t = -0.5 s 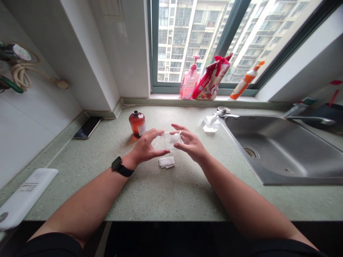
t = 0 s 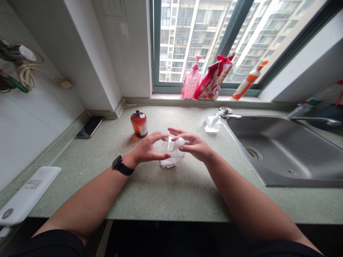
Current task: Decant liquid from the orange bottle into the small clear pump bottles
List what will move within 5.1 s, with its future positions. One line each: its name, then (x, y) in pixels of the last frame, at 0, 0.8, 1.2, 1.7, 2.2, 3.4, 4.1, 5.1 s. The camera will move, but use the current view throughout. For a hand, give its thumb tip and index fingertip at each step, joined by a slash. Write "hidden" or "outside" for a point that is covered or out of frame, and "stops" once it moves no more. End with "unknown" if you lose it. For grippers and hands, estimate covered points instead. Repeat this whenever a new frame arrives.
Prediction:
clear square pump bottle: (166, 148) (105, 105) (114, 121) (114, 123) (113, 123) (110, 120) (112, 121) (113, 123)
folded white tissue: (168, 163) (168, 163) (170, 160) (189, 136) (184, 137) (150, 144) (167, 171) (167, 171)
left hand: (171, 157)/(170, 140) (110, 112)/(95, 106) (117, 124)/(108, 121) (109, 115)/(102, 112) (107, 114)/(107, 113) (103, 116)/(104, 112) (107, 116)/(107, 111) (137, 125)/(128, 112)
right hand: (177, 150)/(172, 141) (169, 156)/(166, 153) (171, 157)/(171, 158) (191, 136)/(189, 137) (187, 138)/(184, 139) (153, 145)/(151, 149) (166, 166)/(165, 165) (213, 123)/(228, 118)

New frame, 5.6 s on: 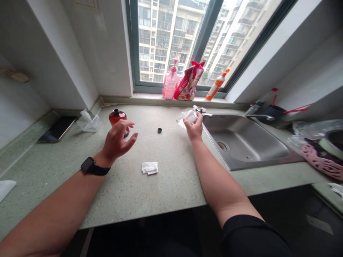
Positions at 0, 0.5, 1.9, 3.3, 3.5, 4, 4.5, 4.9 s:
clear square pump bottle: (188, 119) (149, 137) (146, 139) (147, 139) (145, 137) (143, 134) stops
white pump head with tube: (192, 112) (150, 130) (153, 132) (159, 130) (164, 129) (168, 127) (166, 130) (171, 130)
left hand: (136, 134)/(134, 127) (150, 146)/(147, 126) (152, 149)/(145, 133) (152, 149)/(146, 132) (150, 146)/(143, 130) (148, 143)/(140, 128) stops
right hand: (184, 120)/(195, 113) (148, 147)/(150, 128) (153, 139)/(152, 135) (152, 137)/(151, 132) (158, 133)/(158, 127) (163, 131)/(169, 115) (165, 134)/(165, 125) (171, 133)/(171, 130)

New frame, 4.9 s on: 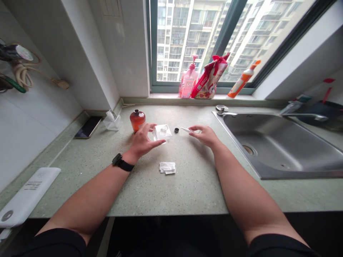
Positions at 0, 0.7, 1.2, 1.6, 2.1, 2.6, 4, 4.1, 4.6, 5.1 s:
clear square pump bottle: (162, 133) (162, 133) (164, 134) (166, 136) (175, 130) (178, 127) (178, 116) stops
orange bottle: (138, 121) (138, 121) (138, 121) (138, 121) (138, 121) (139, 123) (154, 128) (155, 128) stops
left hand: (165, 141)/(157, 128) (165, 142)/(157, 127) (166, 143)/(159, 129) (167, 145)/(161, 129) (141, 121)/(131, 109) (146, 130)/(136, 121) (159, 137)/(152, 122) stops
right hand: (189, 134)/(189, 130) (188, 131)/(188, 126) (177, 138)/(174, 130) (166, 147)/(166, 131) (173, 139)/(176, 127) (176, 134)/(181, 124) (176, 124)/(179, 107) (176, 125)/(179, 108) (177, 126)/(176, 109) (177, 125)/(175, 109)

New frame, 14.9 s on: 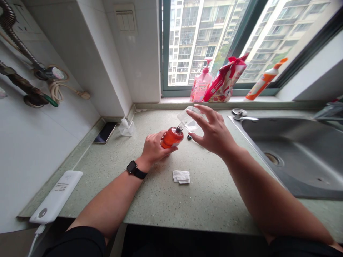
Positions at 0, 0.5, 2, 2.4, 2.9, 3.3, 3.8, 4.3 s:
clear square pump bottle: (189, 119) (189, 119) (187, 118) (186, 118) (185, 118) (183, 116) (181, 115) (178, 114)
right hand: (192, 132)/(186, 109) (192, 131)/(186, 109) (193, 132)/(192, 105) (193, 132)/(191, 106) (193, 131)/(189, 105) (193, 130)/(186, 104) (192, 129)/(182, 103) (191, 127)/(177, 102)

